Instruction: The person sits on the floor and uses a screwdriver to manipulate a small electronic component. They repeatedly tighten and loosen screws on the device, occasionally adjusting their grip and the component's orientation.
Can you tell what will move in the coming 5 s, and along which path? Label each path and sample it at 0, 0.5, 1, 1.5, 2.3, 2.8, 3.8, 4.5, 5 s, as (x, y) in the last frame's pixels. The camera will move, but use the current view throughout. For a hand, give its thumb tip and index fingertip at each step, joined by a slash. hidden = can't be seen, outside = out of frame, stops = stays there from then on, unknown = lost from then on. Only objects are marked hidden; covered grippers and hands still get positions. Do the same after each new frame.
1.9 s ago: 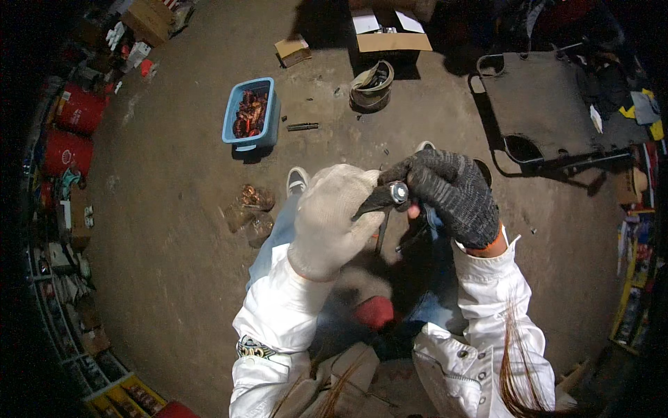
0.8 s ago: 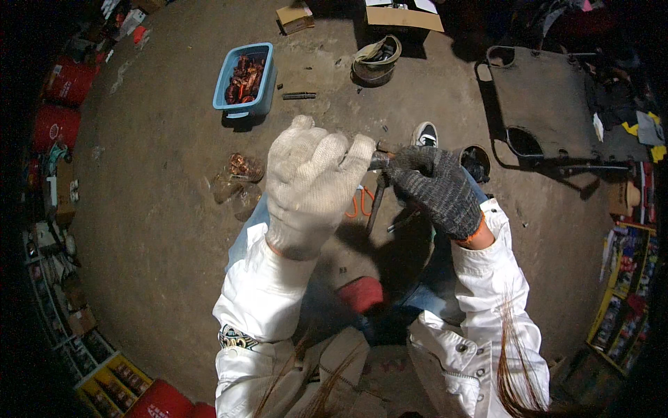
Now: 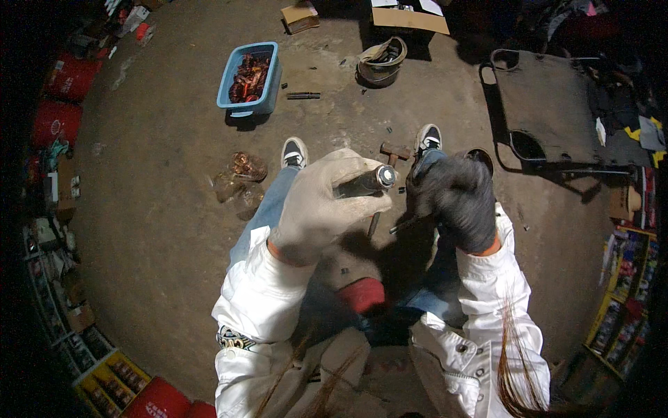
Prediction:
black cylindrical coil component with blue and metal tip: (365, 183) (366, 170) (357, 147) (334, 145) (348, 163) (335, 191) (286, 207) (273, 175) (330, 153)
thin copper wire: hidden (427, 184) (405, 141) (360, 144) (399, 149) (385, 164) (367, 182) (339, 155) hidden
left hand: (379, 203)/(384, 185) (354, 178)/(362, 158) (352, 153)/(347, 143) (323, 153)/(322, 142) (360, 186)/(342, 173) (335, 200)/(325, 185) (295, 226)/(282, 210) (278, 189)/(267, 173) (317, 154)/(322, 128)
right hand: (420, 197)/(417, 188) (502, 234)/(471, 215) (509, 143)/(497, 147) (385, 167)/(387, 140) (438, 140)/(421, 130) (369, 193)/(366, 168) (441, 170)/(429, 157) (503, 120)/(502, 96) (360, 166)/(356, 151)

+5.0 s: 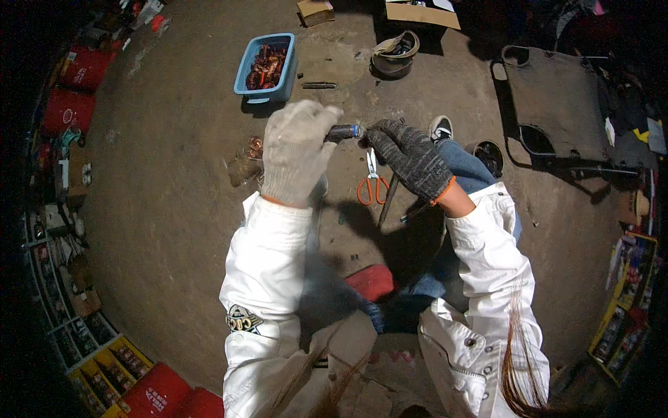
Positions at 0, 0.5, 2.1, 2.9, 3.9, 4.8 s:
black cylindrical coil component with blue and metal tip: (340, 132) (319, 103) (305, 89) (341, 92) (243, 91) (338, 93)
left hand: (329, 132)/(334, 107) (297, 82)/(313, 74) (294, 52)/(296, 51) (321, 41)/(338, 38) (211, 56)/(234, 56) (334, 48)/(334, 47)
right hand: (369, 144)/(366, 131) (355, 135)/(345, 140) (411, 102)/(401, 85) (368, 155)/(359, 129) (397, 141)/(381, 123) (351, 145)/(341, 131)

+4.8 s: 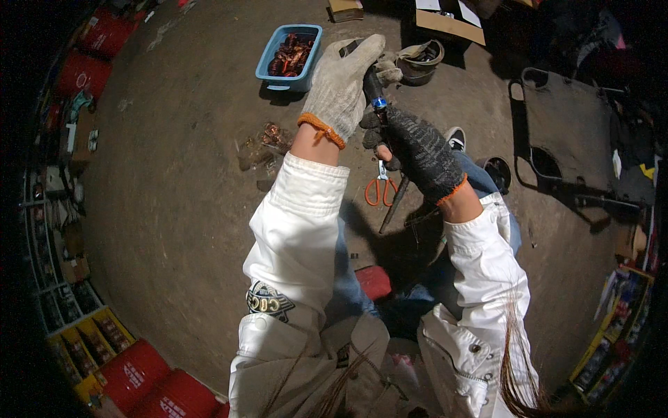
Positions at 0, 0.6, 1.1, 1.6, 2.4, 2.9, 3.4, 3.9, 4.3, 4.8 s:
black cylindrical coil component with blue and metal tip: (373, 87) (367, 84) (369, 88) (276, 93) (237, 94) (339, 69) (360, 77) (347, 74) (286, 86) (259, 79)
left hand: (377, 42)/(373, 41) (365, 38)/(362, 40) (371, 46)/(366, 52) (265, 69)/(268, 74) (225, 65)/(227, 68) (340, 23)/(340, 22) (364, 30)/(360, 32) (337, 40)/(335, 48) (278, 59)/(284, 67) (239, 56)/(248, 61)
right hand: (379, 139)/(368, 124) (379, 125)/(370, 126) (378, 126)/(374, 112) (381, 186)/(372, 178) (434, 185)/(429, 152) (368, 123)/(359, 102) (365, 132)/(364, 114) (363, 130)/(361, 116) (389, 215)/(389, 199) (456, 275)/(448, 273)

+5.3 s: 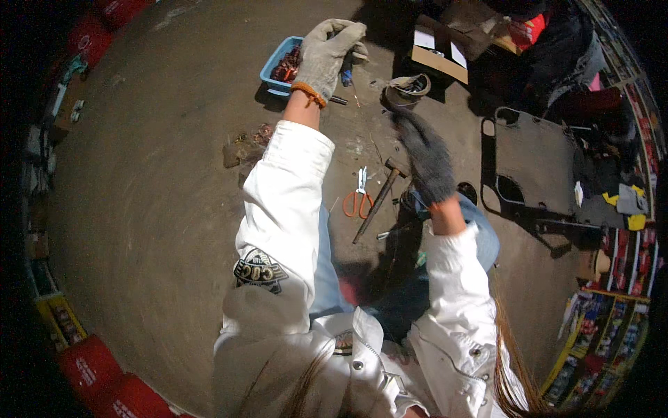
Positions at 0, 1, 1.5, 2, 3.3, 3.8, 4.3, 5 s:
black cylindrical coil component with blue and metal tip: (345, 69) (342, 82) (347, 89) (362, 65) (372, 80) (370, 88) (373, 89) (368, 95)
thin copper wire: (359, 107) (354, 114) (362, 136) hidden hidden hidden hidden hidden
left hand: (361, 28)/(356, 28) (337, 69)/(328, 60) (342, 58)/(343, 62) (355, 19)/(368, 26) (383, 33)/(376, 41) (373, 52)/(375, 53) (378, 63)/(379, 55) (369, 66)/(357, 76)
right hand: (400, 135)/(400, 120) (356, 140)/(357, 132) (380, 180)/(375, 173) (420, 155)/(414, 119) (372, 101)/(378, 96) (364, 113)/(368, 113) (371, 125)/(362, 125) (361, 129)/(367, 127)

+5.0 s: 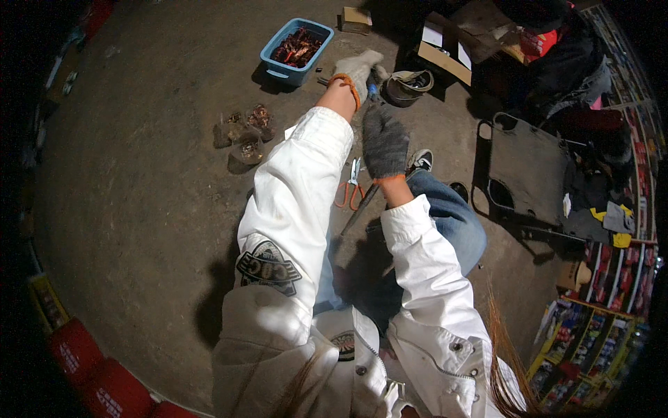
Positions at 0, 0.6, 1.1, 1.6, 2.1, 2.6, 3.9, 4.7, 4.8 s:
black cylindrical coil component with blue and metal tip: (373, 86) (287, 82) (255, 79) (266, 38) (394, 60) (396, 80) (393, 77) (385, 86) (386, 88)
thin copper wire: hidden (394, 223) (409, 231) hidden hidden hidden hidden hidden hidden
left hand: (378, 57)/(364, 66) (287, 55)/(289, 61) (253, 51)/(252, 58) (255, 2)/outside (434, 35)/(424, 27) (437, 42)/(429, 45) (390, 33)/(390, 44) (391, 48)/(373, 65) (393, 50)/(377, 67)
right hand: (364, 120)/(370, 119) (409, 257)/(405, 252) (441, 281)/(442, 275) (442, 206)/(444, 192) (385, 94)/(406, 74) (407, 90)/(413, 75) (398, 114)/(390, 107) (411, 135)/(403, 132) (412, 137)/(406, 134)

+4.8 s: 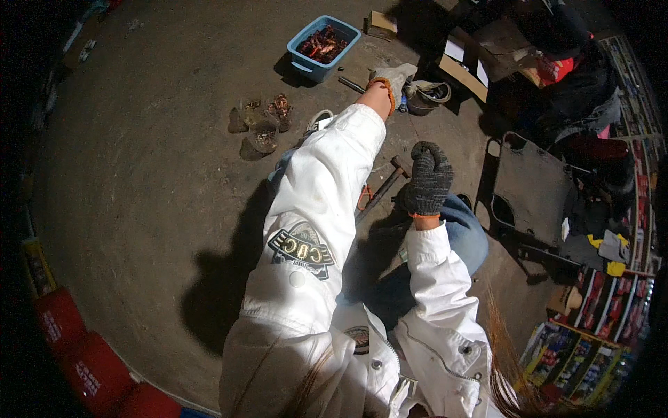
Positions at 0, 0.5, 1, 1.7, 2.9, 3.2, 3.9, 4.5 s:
black cylindrical coil component with blue and metal tip: (403, 100) (395, 106) (407, 87) (394, 100) (397, 90) (393, 88) (414, 109) (393, 108)
thin copper wire: hidden (397, 137) (409, 130) (392, 132) (392, 115) (409, 122) hidden hidden
left hand: (414, 65)/(397, 78) (409, 72)/(389, 81) (418, 49)/(424, 54) (389, 59)/(412, 59) (398, 47)/(405, 49) (396, 43)/(404, 44) (444, 92)/(438, 80) (409, 74)/(407, 74)
right hand: (421, 152)/(415, 148) (401, 168)/(404, 161) (408, 164)/(408, 150) (395, 157)/(396, 143) (385, 158)/(394, 139) (432, 146)/(426, 135) (408, 152)/(406, 135) (382, 147)/(386, 131)

